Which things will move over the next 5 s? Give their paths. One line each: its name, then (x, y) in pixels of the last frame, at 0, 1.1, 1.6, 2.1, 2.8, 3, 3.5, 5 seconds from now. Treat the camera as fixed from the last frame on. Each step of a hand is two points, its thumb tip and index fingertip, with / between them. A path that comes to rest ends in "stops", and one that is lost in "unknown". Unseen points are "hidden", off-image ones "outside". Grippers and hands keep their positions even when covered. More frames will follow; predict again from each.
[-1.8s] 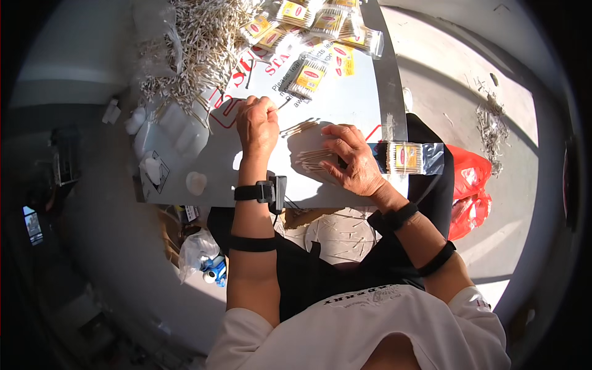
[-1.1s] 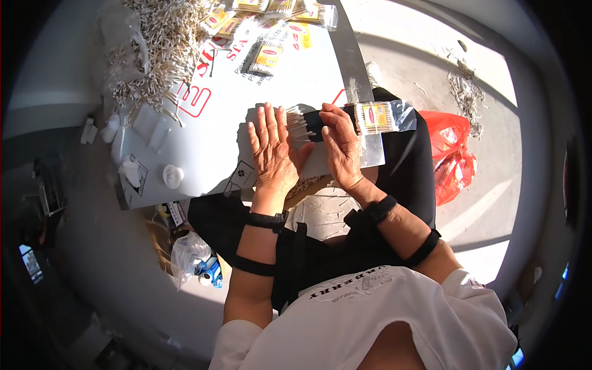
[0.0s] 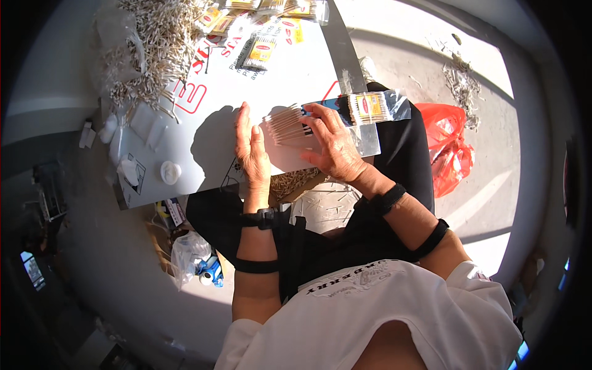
bunch of cotton swabs: (287, 125) (314, 115) (312, 121) (314, 121) (321, 114) stops
left hand: (257, 124)/(246, 105) (305, 113)/(289, 87) (327, 140)/(305, 107) (329, 142)/(306, 109) (330, 146)/(307, 109) (332, 147)/(308, 109) (333, 146)/(308, 109) (329, 143)/(310, 108)
right hand: (309, 155)/(303, 118) (321, 118)/(322, 88) (325, 136)/(315, 108) (326, 140)/(316, 113) (341, 120)/(339, 113) (334, 117)/(336, 113) (334, 118)/(338, 114) (326, 137)/(325, 99)

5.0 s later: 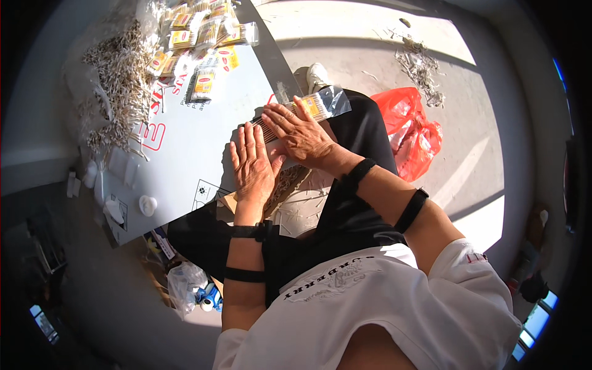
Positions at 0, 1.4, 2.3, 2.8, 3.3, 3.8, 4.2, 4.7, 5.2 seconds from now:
bunch of cotton swabs: (266, 128) (287, 121) (284, 120) hidden hidden hidden hidden hidden hidden
clear cotton swab packet with yellow label: (313, 106) (303, 114) (303, 115) (304, 113) (305, 114) (308, 115) (329, 108) (350, 101) (324, 108)
left hand: (281, 154)/(256, 126) (299, 145)/(278, 114) (256, 115)/(253, 97) (265, 110)/(263, 94) (270, 109)/(262, 95) (256, 116)/(247, 99) (296, 163)/(286, 167) (257, 225)/(259, 218) (249, 240)/(255, 224)
right hand: (276, 149)/(266, 115) (310, 90)/(310, 89) (315, 92)/(311, 104) (316, 94)/(311, 102) (317, 92)/(312, 104) (321, 91)/(314, 103) (354, 82)/(341, 93) (347, 71)/(357, 73) (307, 79)/(318, 69)

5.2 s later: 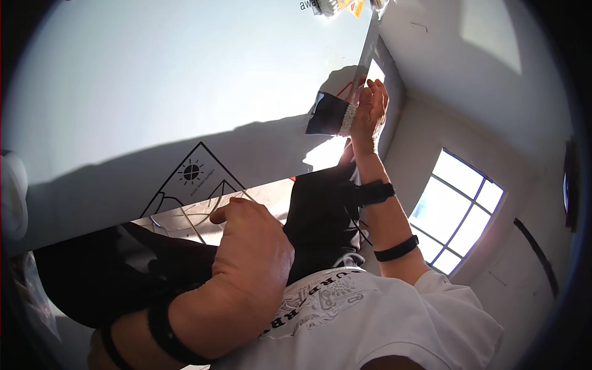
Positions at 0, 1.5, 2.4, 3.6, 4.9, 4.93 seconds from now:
clear cotton swab packet with yellow label: (352, 118) (339, 111) (334, 107) stops
left hand: (241, 252)/(244, 226) (241, 239)/(230, 228) (331, 133)/(348, 95) (322, 131)/(345, 95) (346, 102)/(340, 93) (345, 101)/(339, 93)
right hand: (364, 87)/(366, 81) (376, 104)/(380, 92) (335, 119)/(330, 113) (329, 106)/(329, 114) (322, 118)/(314, 121) (321, 118)/(314, 122)

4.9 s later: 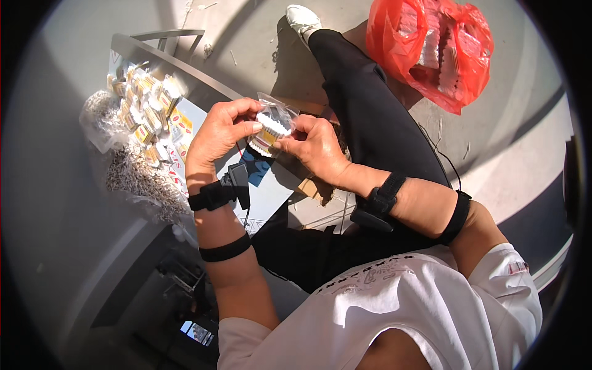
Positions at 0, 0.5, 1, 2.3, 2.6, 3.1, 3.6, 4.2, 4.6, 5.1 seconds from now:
clear cotton swab packet with yellow label: (267, 135) (272, 131) (275, 125) (274, 126) (275, 126) (275, 125) (281, 120) (276, 127) (282, 119) (273, 128)
left hand: (260, 125)/(264, 110) (259, 131)/(261, 120) (255, 131)/(260, 122) (240, 163)/(230, 130) (240, 162)/(232, 129) (241, 162)/(232, 130) (233, 159)/(228, 126) (231, 162)/(229, 117) (234, 164)/(227, 124) (249, 168)/(238, 132)
right hand: (279, 145)/(290, 141) (280, 148)/(290, 141) (284, 145)/(294, 140) (299, 125)/(266, 112) (299, 127)/(266, 114) (299, 128)/(267, 115) (296, 128)/(267, 118) (294, 125)/(264, 119) (296, 128)/(265, 114) (297, 127)/(261, 117)

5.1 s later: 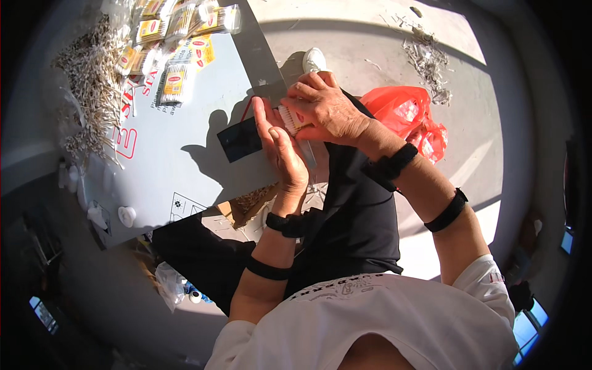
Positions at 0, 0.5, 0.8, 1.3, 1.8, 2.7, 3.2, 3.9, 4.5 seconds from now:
right hand: (302, 132)/(285, 103) (297, 133)/(282, 103) (304, 136)/(288, 99) (299, 132)/(287, 101) (297, 134)/(286, 102) (312, 123)/(310, 108) (312, 106)/(302, 107) (306, 110)/(301, 107) (321, 110)/(316, 116)

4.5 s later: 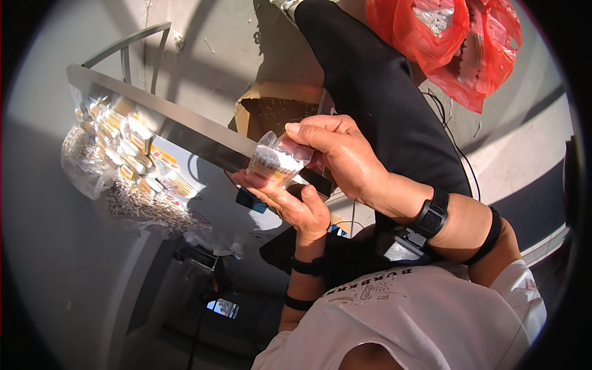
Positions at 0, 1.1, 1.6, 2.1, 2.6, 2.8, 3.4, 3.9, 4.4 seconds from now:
right hand: (288, 140)/(289, 148) (288, 157)/(292, 162) (282, 152)/(291, 158) (317, 107)/(271, 132) (289, 175)/(285, 149) (285, 173)/(289, 158) (286, 168)/(297, 161) (283, 165)/(294, 160) (283, 162)/(296, 159)

